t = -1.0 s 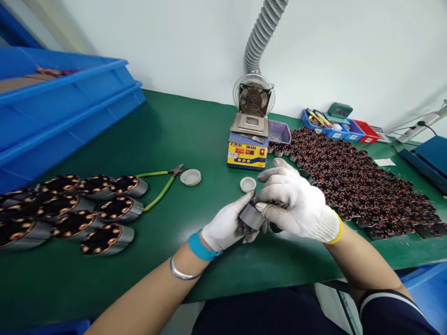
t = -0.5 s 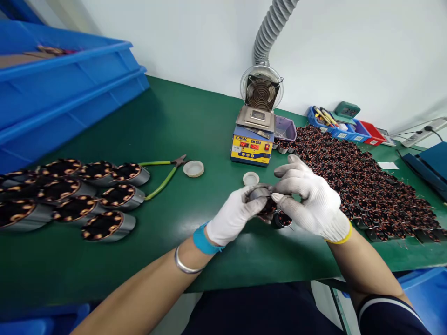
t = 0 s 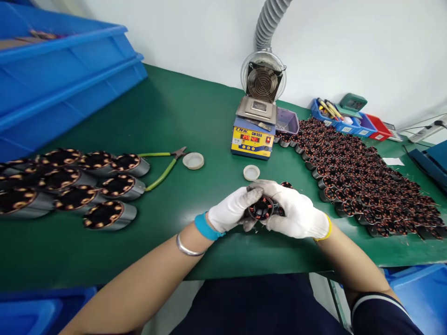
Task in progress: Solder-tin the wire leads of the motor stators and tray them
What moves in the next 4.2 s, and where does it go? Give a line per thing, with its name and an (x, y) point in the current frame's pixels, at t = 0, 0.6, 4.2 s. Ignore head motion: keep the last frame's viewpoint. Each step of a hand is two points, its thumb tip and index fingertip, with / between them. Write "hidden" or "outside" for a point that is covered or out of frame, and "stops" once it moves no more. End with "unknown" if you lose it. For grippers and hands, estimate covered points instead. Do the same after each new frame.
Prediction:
copper-wound motor stator: (261, 207) (277, 193) (289, 100)
left hand: (262, 186)/(263, 212) (265, 188)/(256, 195) (254, 176)/(244, 158)
right hand: (271, 217)/(255, 185) (280, 197)/(272, 176) (283, 103)/(289, 104)

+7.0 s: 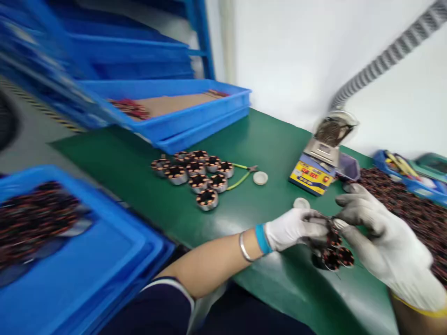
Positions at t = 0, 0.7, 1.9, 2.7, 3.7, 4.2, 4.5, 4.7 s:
copper-wound motor stator: (330, 233) (312, 235) (324, 206) (322, 204) (330, 133) (333, 140) (351, 167) (361, 183)
left hand: (329, 233)/(329, 223) (315, 199)/(317, 231) (308, 222)/(298, 187) (303, 215)/(301, 186) (296, 190)/(299, 196) (296, 189)/(296, 186) (299, 191)/(295, 186) (300, 192)/(294, 186)
right hand: (340, 223)/(342, 226) (319, 251)/(315, 219) (326, 215)/(326, 198) (324, 211)/(319, 198) (321, 144)/(322, 142) (327, 143)/(335, 143) unknown

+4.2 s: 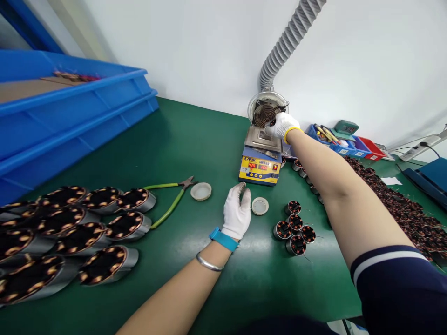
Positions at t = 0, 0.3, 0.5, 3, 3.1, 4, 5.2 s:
copper-wound motor stator: (272, 122) (295, 147) (308, 161) (296, 202) stops
copper-wound motor stator: hidden hidden hidden hidden hidden (284, 245) (276, 201)

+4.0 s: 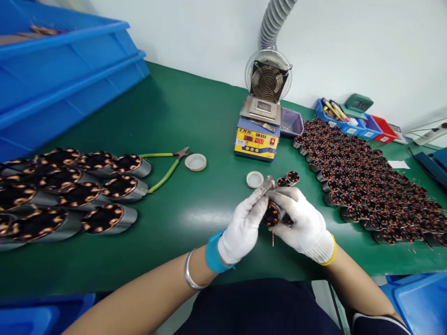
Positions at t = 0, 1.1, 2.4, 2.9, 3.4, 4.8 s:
copper-wound motor stator: (272, 213) (271, 175) (264, 83) (283, 111) (302, 139) hidden
left hand: (266, 197)/(274, 183) (255, 183)/(253, 155) (258, 178)/(246, 156) (257, 178)/(247, 158) (256, 176)/(246, 157) (264, 183)/(268, 184)
right hand: (274, 221)/(264, 195) (272, 185)/(269, 173) (274, 100)/(270, 90) unknown

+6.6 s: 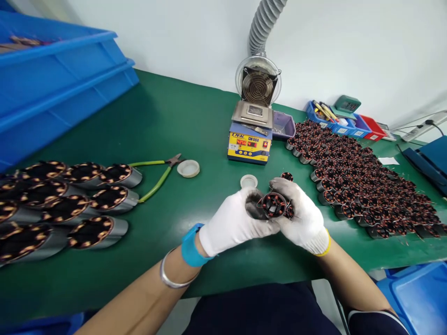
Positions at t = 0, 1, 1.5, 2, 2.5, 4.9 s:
copper-wound motor stator: (273, 205) (278, 202) (275, 124) (264, 177) (260, 176) (311, 172)
left hand: (279, 229)/(268, 200) (238, 182)/(233, 204) (244, 173)/(226, 160) (250, 188)/(242, 158) (251, 187)/(241, 156) (253, 183)/(242, 164)
right hand: (270, 211)/(268, 189) (283, 205)/(275, 187) (272, 140)/(272, 121) (267, 185)/(258, 173) (266, 184)/(256, 170) (304, 176)/(307, 159)

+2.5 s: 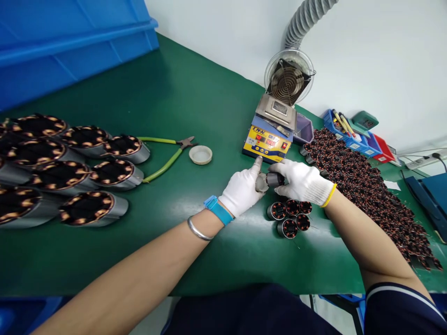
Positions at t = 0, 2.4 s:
copper-wound motor stator: (275, 179) (325, 186)
right hand: (280, 189)/(272, 172) (319, 188)/(324, 171)

